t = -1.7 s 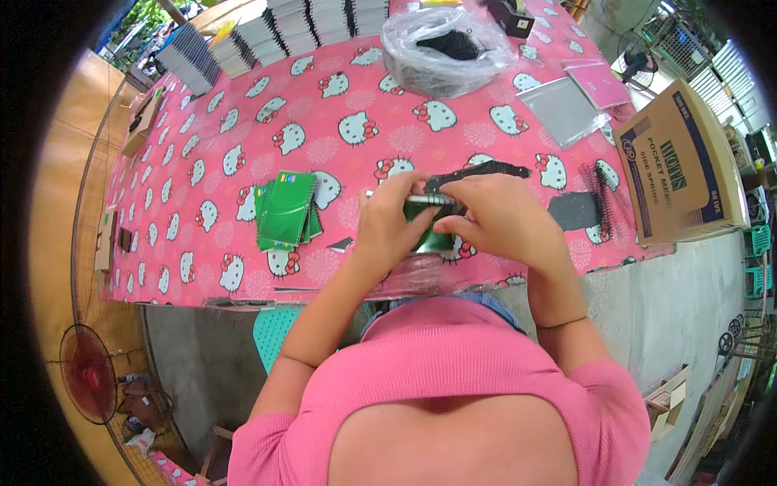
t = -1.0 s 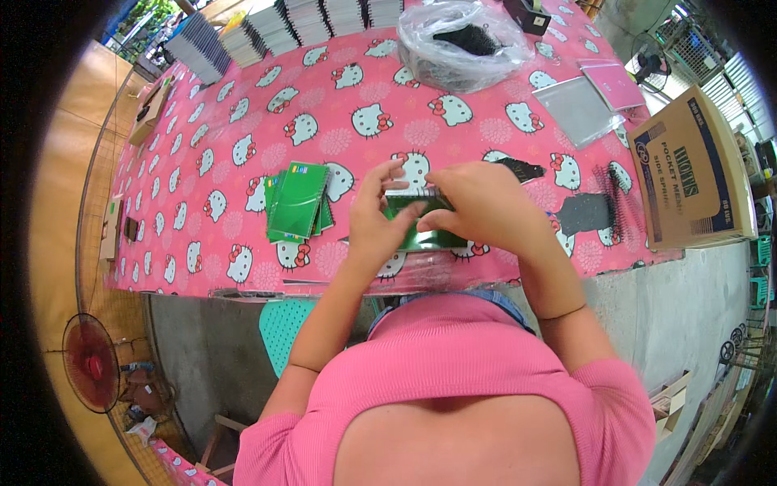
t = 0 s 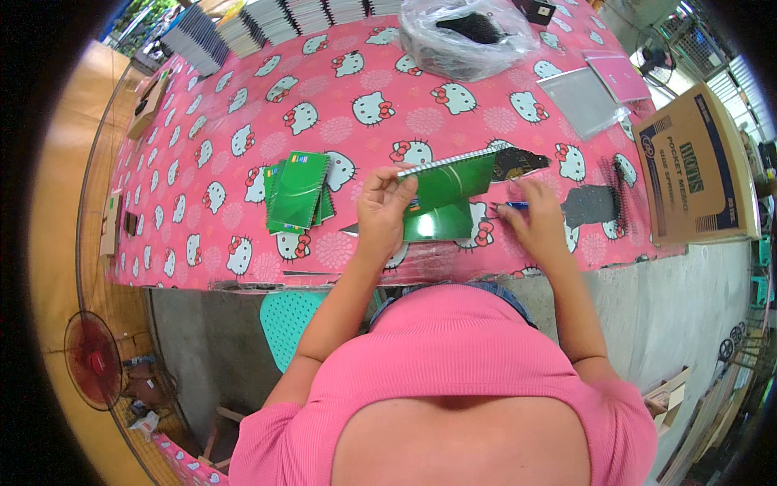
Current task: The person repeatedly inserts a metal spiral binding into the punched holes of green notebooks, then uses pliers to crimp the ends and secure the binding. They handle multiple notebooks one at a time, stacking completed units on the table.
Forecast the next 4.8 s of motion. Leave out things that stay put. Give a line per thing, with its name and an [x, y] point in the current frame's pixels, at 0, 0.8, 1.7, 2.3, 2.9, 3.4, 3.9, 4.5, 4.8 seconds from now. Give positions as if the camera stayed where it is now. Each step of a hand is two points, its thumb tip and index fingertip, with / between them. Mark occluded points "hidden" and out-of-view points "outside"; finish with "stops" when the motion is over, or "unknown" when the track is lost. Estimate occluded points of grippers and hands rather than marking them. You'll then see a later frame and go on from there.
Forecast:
green spiral notebook: [449, 180] [437, 200] [439, 201] [433, 207] [434, 207] [435, 207] [435, 208] [328, 169] [267, 145]
blue-handled pliers: [515, 207] [510, 250] [470, 261] [507, 199] [506, 197] [510, 195] [506, 213] [516, 219] [516, 219]
black spiral coil: [452, 159] [467, 207] [463, 212] [458, 218] [459, 216] [461, 216] [460, 217] [332, 153] [244, 126]
left hand: [409, 184]/[402, 166] [435, 248]/[450, 231] [447, 236]/[447, 228] [443, 253]/[448, 233] [443, 252]/[449, 234] [446, 250]/[450, 233] [446, 250]/[453, 233] [288, 150]/[291, 140] [223, 150]/[235, 147]
right hand: [503, 210]/[519, 180] [504, 263]/[508, 237] [477, 267]/[472, 262] [501, 213]/[505, 182] [501, 205]/[507, 180] [509, 206]/[515, 180] [495, 211]/[508, 211] [496, 181]/[497, 157] [441, 118]/[431, 104]

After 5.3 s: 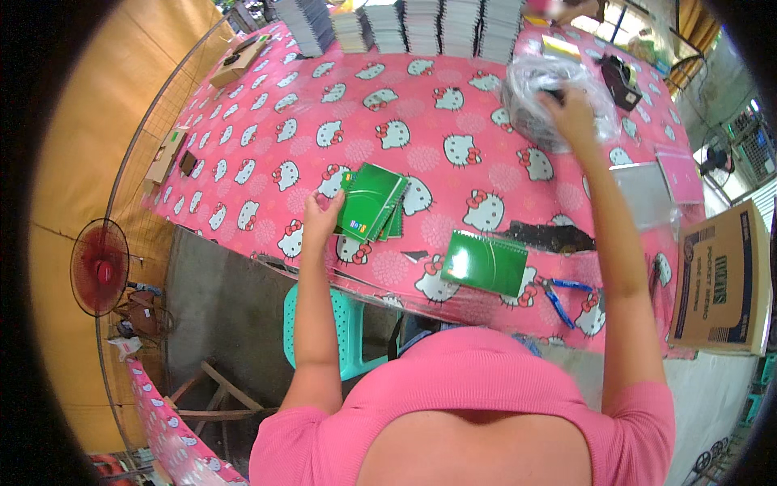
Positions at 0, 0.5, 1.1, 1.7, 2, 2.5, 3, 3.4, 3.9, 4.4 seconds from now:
green spiral notebook: [369, 202] [383, 201] [375, 189] [361, 205] [366, 150] [346, 16] outside outside outside hidden
stack of green notebooks: [384, 215] [383, 212] [360, 179] [348, 189] [352, 138] [341, 20] outside [390, 2] outside hidden
black spiral coil: [391, 208] [363, 196] hidden hidden hidden hidden hidden hidden hidden hidden
left hand: [343, 194]/[320, 191] [383, 188]/[378, 182] [386, 192]/[354, 165] [370, 218]/[354, 183] [354, 163]/[343, 137] [336, 20]/[345, 22] outside outside/[375, 3] outside [429, 134]/[438, 135]
right hand: [535, 94]/[553, 93] [388, 205]/[391, 193] [380, 208]/[385, 163] [353, 221]/[363, 181] [354, 171]/[365, 144] [414, 148]/[440, 130] [409, 159]/[433, 141] [408, 157]/[431, 139] [393, 151]/[415, 133] [511, 166]/[522, 153]

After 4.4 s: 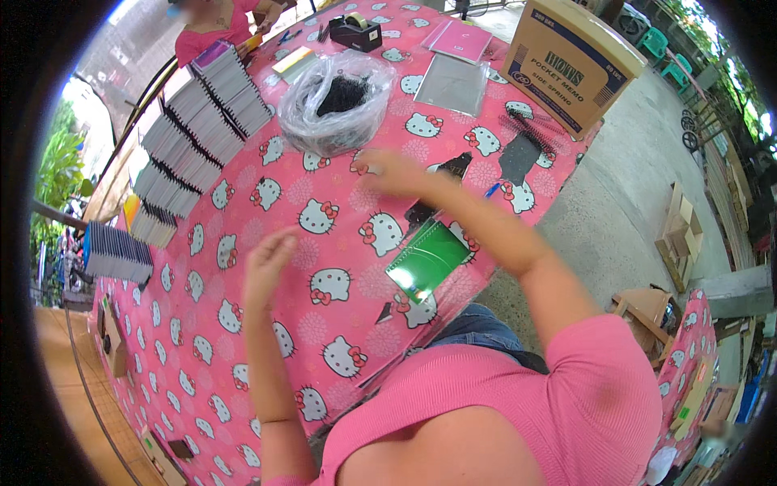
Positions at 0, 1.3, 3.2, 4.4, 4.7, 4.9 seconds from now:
black spiral coil: hidden [457, 219] [440, 237] [421, 237] [416, 244] [415, 246]
left hand: [291, 240]/[295, 231] [433, 244]/[425, 236] [442, 247]/[432, 239] [419, 253]/[395, 235] [416, 260]/[402, 247] [412, 261]/[399, 248]
right hand: [359, 185]/[354, 168] [463, 223]/[452, 211] [463, 244]/[444, 233] [448, 256]/[436, 233] [441, 261]/[433, 236] [437, 265]/[429, 239]

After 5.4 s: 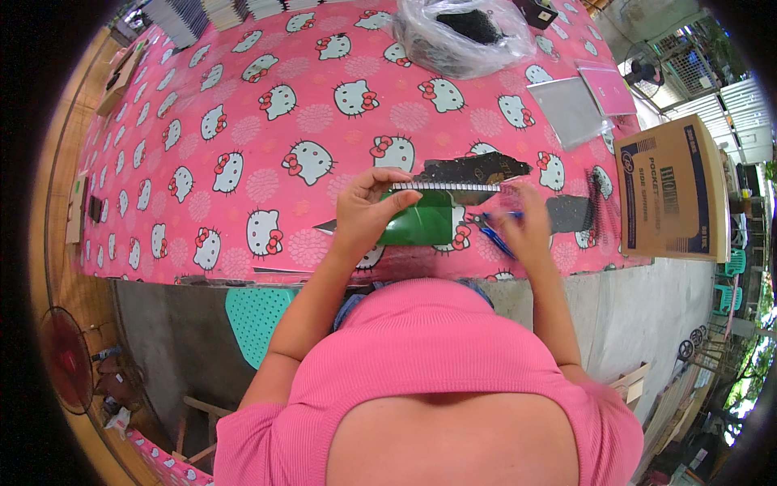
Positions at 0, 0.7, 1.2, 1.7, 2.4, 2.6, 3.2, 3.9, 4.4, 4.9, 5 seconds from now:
green spiral notebook: [439, 194] [428, 172] [410, 198] [410, 198] [408, 199] [408, 198] [408, 199] [338, 163] [306, 163] stops
blue-handled pliers: [492, 227] [448, 217] [485, 193] [476, 187] [485, 190] [479, 192] [479, 189] [498, 213] stops
black spiral coil: [447, 186] [439, 162] [439, 205] [440, 204] [439, 205] [439, 203] [439, 203] [316, 144] [285, 160] stops
left hand: [410, 194]/[404, 176] [409, 195]/[408, 187] [411, 249]/[422, 236] [407, 250]/[423, 236] [408, 250]/[424, 236] [410, 248]/[424, 236] [406, 249]/[424, 235] [300, 175]/[294, 166] [384, 174]/[380, 154] [421, 196]/[421, 183] [421, 192]/[422, 179]
right hand: [497, 209]/[514, 188] [441, 231]/[443, 211] [482, 209]/[487, 185] [471, 202]/[478, 176] [481, 197]/[491, 174] [474, 205]/[486, 187] [476, 199]/[485, 181] [476, 192]/[481, 171] [539, 31]/[547, 26] [590, 192]/[601, 198] [590, 192]/[600, 198]

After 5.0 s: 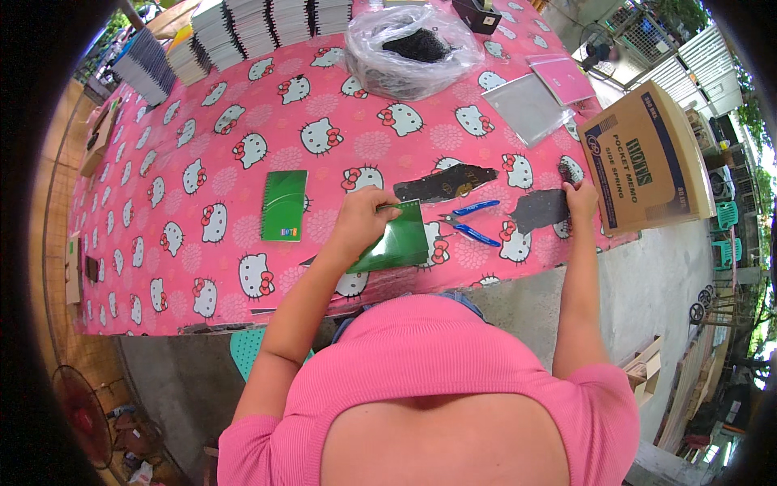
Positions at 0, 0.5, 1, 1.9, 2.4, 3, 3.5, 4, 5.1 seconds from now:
green spiral notebook: [391, 237] [390, 230] [389, 233] [389, 232] [388, 235] [399, 232] [397, 230] [384, 226] [400, 205]
black spiral coil: [568, 175] [524, 177] [445, 225] [434, 223] [433, 224] [416, 224] [405, 222] [392, 211] [406, 184]
left hand: [397, 216]/[395, 203] [395, 226]/[395, 215] [408, 234]/[399, 220] [405, 232]/[400, 217] [406, 234]/[397, 219] [415, 237]/[410, 204] [409, 231]/[402, 181] [382, 223]/[376, 192] [378, 204]/[369, 192]
right hand: [565, 184]/[576, 188] [529, 191]/[522, 176] [442, 229]/[436, 214] [419, 230]/[425, 210] [439, 218]/[444, 197] [426, 248]/[426, 228] [417, 245]/[422, 228] [409, 241]/[414, 219] [463, 222]/[476, 193]

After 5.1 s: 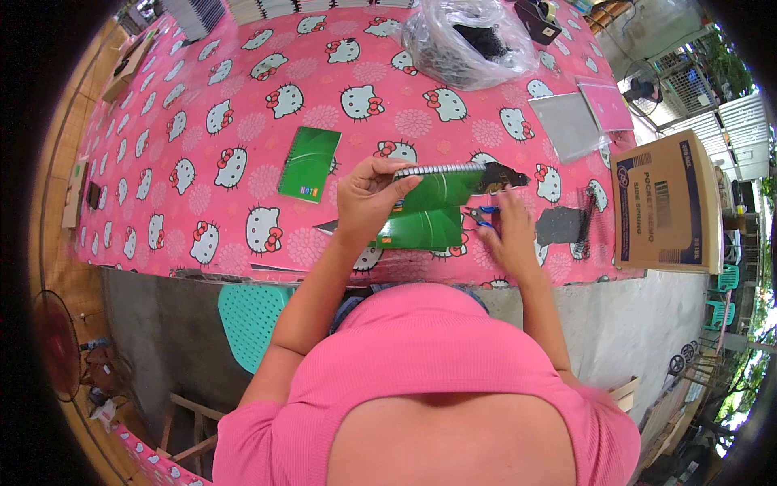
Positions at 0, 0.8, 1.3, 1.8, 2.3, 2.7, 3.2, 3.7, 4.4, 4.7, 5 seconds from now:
green spiral notebook: [437, 187] [440, 176] [404, 202] [405, 201] [405, 202] [406, 202] [404, 191] [313, 169] stops
green spiral notebook: [421, 228] [421, 228] [421, 228] [421, 228] [421, 228] [421, 228] [421, 228] [421, 228] [419, 218] [425, 220] [436, 217]
blue-handled pliers: [482, 216] [448, 234] [480, 196] [481, 193] [482, 197] [491, 193] [501, 187] [524, 196] stops
black spiral coil: [443, 168] [449, 168] [429, 214] [430, 213] [430, 213] [430, 214] [416, 185] [336, 169] stops
left hand: [410, 182]/[403, 167] [413, 200]/[413, 191] [404, 251]/[401, 249] [405, 251]/[403, 249] [405, 251]/[405, 248] [406, 252]/[406, 249] [387, 201]/[388, 189] [340, 152]/[330, 122] [425, 200]/[421, 191] [425, 201]/[424, 186] [427, 196]/[424, 184]
right hand: [486, 219]/[504, 194] [446, 238]/[440, 225] [475, 209]/[479, 184] [469, 208]/[473, 182] [467, 211]/[487, 195] [473, 205]/[486, 187] [485, 204]/[497, 188] [421, 129]/[415, 118] [570, 183]/[588, 188] [580, 196]/[586, 194] [569, 192]/[576, 186]

